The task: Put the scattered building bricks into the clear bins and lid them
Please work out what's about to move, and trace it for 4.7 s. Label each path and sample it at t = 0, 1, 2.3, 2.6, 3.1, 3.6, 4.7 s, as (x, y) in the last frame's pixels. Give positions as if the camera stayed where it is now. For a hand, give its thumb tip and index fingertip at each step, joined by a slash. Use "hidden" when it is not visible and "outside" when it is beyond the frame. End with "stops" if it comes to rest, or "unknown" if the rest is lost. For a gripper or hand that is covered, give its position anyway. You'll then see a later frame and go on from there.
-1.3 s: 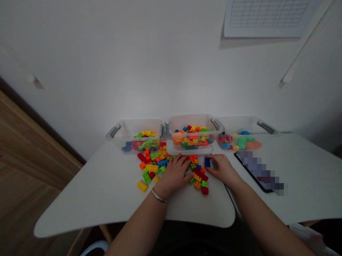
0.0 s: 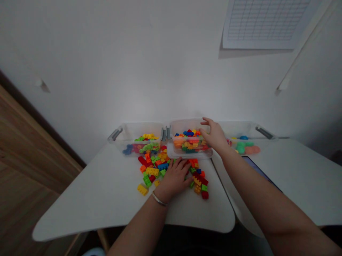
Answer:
small orange brick: (203, 174) (204, 172) (220, 131) (204, 125) hidden hidden hidden
small blue brick: (199, 171) (199, 171) (199, 171) (199, 171) (199, 171) (199, 171) (207, 165)
right hand: (201, 129)/(202, 118) (205, 173)/(200, 169) (221, 131)/(221, 128) (205, 126)/(205, 126) (206, 126)/(207, 126) (204, 165)/(202, 164) (209, 169)/(202, 164)

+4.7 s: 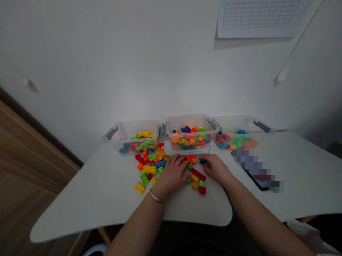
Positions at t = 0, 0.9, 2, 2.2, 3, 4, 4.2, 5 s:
small blue brick: (203, 161) (206, 122) hidden hidden hidden hidden hidden hidden
long red brick: (198, 175) (198, 175) (198, 173) (198, 173) (202, 168) (215, 136) (212, 120) (201, 129)
right hand: (205, 165)/(199, 160) (207, 123)/(207, 118) (200, 175)/(196, 169) (199, 177)/(195, 172) (207, 169)/(202, 163) (214, 142)/(215, 137) (209, 127)/(213, 123) (206, 140)/(203, 137)

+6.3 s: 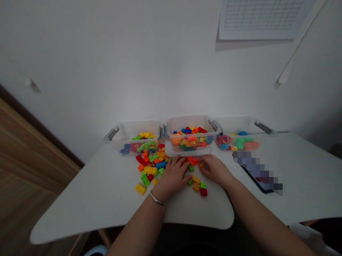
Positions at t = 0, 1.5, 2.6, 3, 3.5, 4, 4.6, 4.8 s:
orange square brick: (195, 161) (195, 161) (196, 161) (204, 160) (204, 159) (204, 131) (195, 130) hidden
right hand: (202, 166)/(197, 163) (195, 122)/(198, 118) (197, 164)/(193, 159) (203, 162)/(201, 160) (203, 162)/(201, 158) (204, 134)/(204, 130) (196, 125)/(196, 126) (199, 120)/(199, 120)

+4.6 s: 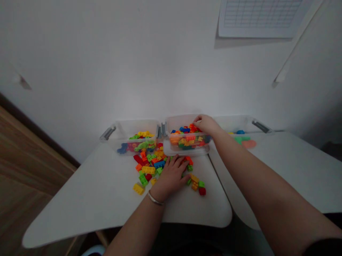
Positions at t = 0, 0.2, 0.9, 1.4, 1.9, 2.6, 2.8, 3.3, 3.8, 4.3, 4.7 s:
long orange brick: (190, 161) (190, 161) (190, 161) (191, 161) (195, 159) (195, 159) (202, 144) (204, 129) hidden hidden hidden
bunch of multicolored bricks: hidden hidden hidden hidden hidden hidden (194, 177) (194, 177) (194, 177) (187, 176) (186, 170)
left hand: (190, 175)/(189, 162) (190, 176)/(189, 162) (191, 176)/(189, 161) (191, 175)/(189, 160) (191, 175)/(190, 161) (191, 175)/(190, 161) (191, 175)/(190, 162) (190, 175)/(189, 162) (190, 175)/(189, 162) (180, 160)/(184, 151) (179, 164)/(175, 154)
right hand: (195, 124)/(194, 124) (198, 118)/(198, 119) (199, 150)/(195, 149) (193, 165)/(190, 160) (197, 163)/(194, 159) (199, 159)/(199, 159) (207, 147)/(207, 144) (207, 126)/(207, 126) (212, 130)/(213, 122) (189, 189)/(183, 171) (196, 172)/(190, 164)

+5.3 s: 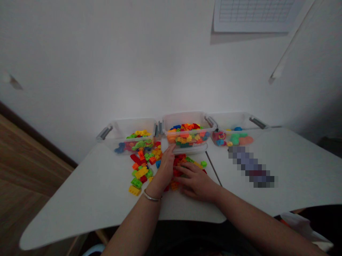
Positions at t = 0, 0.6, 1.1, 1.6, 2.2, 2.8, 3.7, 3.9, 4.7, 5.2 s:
bunch of multicolored bricks: (181, 169) (184, 166) (193, 167) stops
small lime green brick: (204, 164) (204, 164) (204, 164) (205, 161) (205, 160) (201, 151) hidden hidden hidden hidden
left hand: (171, 155)/(176, 146) (172, 156)/(174, 154) (185, 171)/(186, 159) stops
right hand: (182, 189)/(173, 180) (188, 176)/(182, 175) (211, 163)/(202, 158) (205, 163)/(200, 160) (202, 161)/(201, 157) (204, 153)/(203, 147) (184, 131)/(184, 125) (196, 138)/(192, 131) (203, 158)/(197, 155) (203, 160)/(198, 155)

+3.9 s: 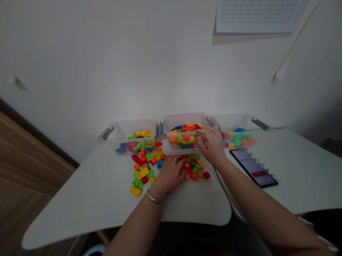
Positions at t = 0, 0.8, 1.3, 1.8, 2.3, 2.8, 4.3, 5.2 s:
small lime green brick: (198, 158) (202, 158) (203, 158) (213, 140) hidden hidden hidden hidden
long yellow brick: (200, 164) (200, 164) (200, 164) (200, 164) (200, 164) (200, 164) (204, 159) (180, 128)
right hand: (198, 139)/(194, 132) (205, 160)/(198, 156) (205, 161)/(199, 156) (212, 144)/(214, 137) (201, 127)/(198, 127) (203, 130)/(198, 128) (205, 162)/(203, 157) (188, 127)/(188, 130)

